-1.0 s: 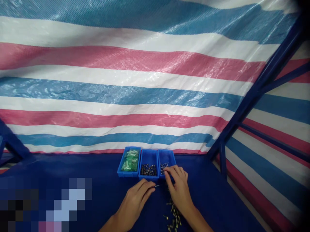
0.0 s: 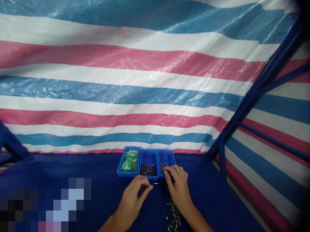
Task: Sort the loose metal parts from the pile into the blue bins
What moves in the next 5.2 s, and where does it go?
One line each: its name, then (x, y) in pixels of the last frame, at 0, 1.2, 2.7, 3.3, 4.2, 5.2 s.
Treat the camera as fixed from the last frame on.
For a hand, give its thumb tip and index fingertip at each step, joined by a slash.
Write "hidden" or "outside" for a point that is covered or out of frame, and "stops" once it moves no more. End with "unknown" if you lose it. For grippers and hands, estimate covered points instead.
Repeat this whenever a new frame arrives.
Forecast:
small brass screw: (151, 187) (146, 173) hidden hidden hidden hidden
silver screw: (156, 184) (156, 184) (156, 196) (155, 192) (153, 185) (155, 183)
left hand: (149, 186)/(149, 188) (142, 178)/(147, 170) (153, 193)/(156, 196) (151, 191)/(156, 187) (149, 187)/(152, 185) (152, 192)/(153, 181)
right hand: (167, 172)/(163, 171) (167, 172)/(163, 171) (167, 172)/(163, 171) (167, 172)/(163, 171) (155, 189)/(153, 188) (160, 183)/(155, 184)

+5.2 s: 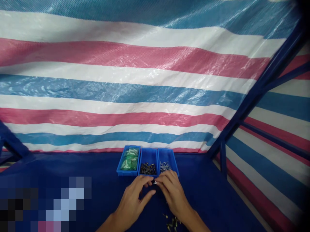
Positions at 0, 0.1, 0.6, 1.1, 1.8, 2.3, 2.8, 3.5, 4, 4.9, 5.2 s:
silver screw: (155, 183) (159, 181) (162, 176) (163, 170) hidden hidden hidden hidden hidden hidden hidden
small brass screw: (166, 217) (166, 217) (166, 217) (166, 217) (166, 217) hidden hidden hidden (152, 187) (152, 185) (149, 180)
left hand: (152, 192)/(152, 181) (151, 191)/(154, 185) (157, 201)/(158, 203) (158, 204)/(160, 202) outside/(168, 200) (166, 227)/(170, 217) (163, 214)/(163, 211) (153, 192)/(154, 192) (151, 189)/(154, 187) (149, 187)/(154, 184) (146, 185)/(151, 181)
right hand: (160, 183)/(155, 184) (163, 180)/(160, 182) (164, 177)/(161, 178) (167, 174)/(163, 171) stops

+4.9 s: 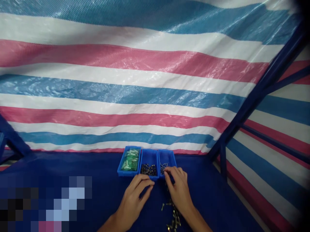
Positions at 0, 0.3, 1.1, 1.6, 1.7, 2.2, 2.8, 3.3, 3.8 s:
small brass screw: (153, 185) (150, 180) (146, 174) (145, 173) hidden hidden hidden hidden hidden
small brass screw: (163, 206) (163, 206) (163, 206) (163, 206) (163, 206) hidden hidden (151, 185) (147, 177)
left hand: (150, 187)/(154, 184) (147, 184)/(152, 181) (143, 178)/(148, 175) (142, 176)/(144, 173) (143, 176)/(145, 172) (161, 217)/(169, 208) (157, 199)/(159, 198) (151, 187)/(151, 186) (146, 180)/(149, 176)

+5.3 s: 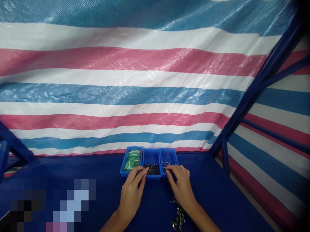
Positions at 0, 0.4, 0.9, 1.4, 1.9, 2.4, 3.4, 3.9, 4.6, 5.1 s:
small brass screw: hidden hidden hidden hidden (172, 201) (172, 201) (169, 202) (164, 198) (158, 192) (154, 185)
left hand: (145, 175)/(149, 169) (146, 175)/(147, 171) (147, 174)/(147, 170) (146, 174)/(148, 170) (157, 192)/(164, 184) (166, 211)/(175, 207) (169, 213)/(173, 207) (168, 215)/(174, 204) (159, 193)/(159, 193) (155, 185)/(157, 184)
right hand: (169, 171)/(166, 170) (169, 171)/(166, 171) (169, 171)/(166, 171) (169, 171)/(166, 170) (175, 167)/(171, 167) (176, 167)/(173, 165) (174, 167)/(171, 166) stops

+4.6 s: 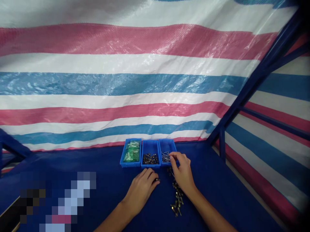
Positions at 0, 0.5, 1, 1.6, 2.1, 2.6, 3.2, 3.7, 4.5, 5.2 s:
small brass screw: (157, 180) (154, 174) (147, 166) (146, 166) (148, 166) (145, 162) (145, 161) hidden hidden hidden
small brass screw: hidden hidden hidden hidden hidden hidden hidden hidden (162, 185) (156, 174)
left hand: (158, 181)/(159, 180) (154, 174)/(156, 173) (148, 166)/(147, 167) (147, 167)/(147, 166) (148, 168)/(150, 164) (145, 164)/(144, 157) (145, 163)/(145, 155) (173, 217)/(181, 199) (163, 188)/(164, 180) (155, 176)/(157, 174)
right hand: (172, 157)/(169, 156) (172, 157)/(169, 156) (171, 157)/(169, 156) (171, 157)/(169, 156) (172, 157)/(169, 156) (172, 157)/(169, 156) (171, 157)/(169, 157) (172, 157)/(168, 156) (177, 155)/(174, 153) (183, 151)/(181, 151)

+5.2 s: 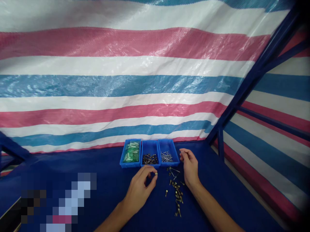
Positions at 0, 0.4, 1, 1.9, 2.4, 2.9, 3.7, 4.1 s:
small brass screw: (156, 173) (151, 167) (148, 165) (150, 166) (148, 165) (148, 164) (147, 161) (146, 162)
left hand: (155, 176)/(157, 173) (149, 170)/(150, 167) (146, 168)/(147, 163) (148, 170)/(150, 165) (148, 168)/(148, 164) (147, 167)/(149, 163) (145, 163)/(147, 160) (145, 162)/(144, 162)

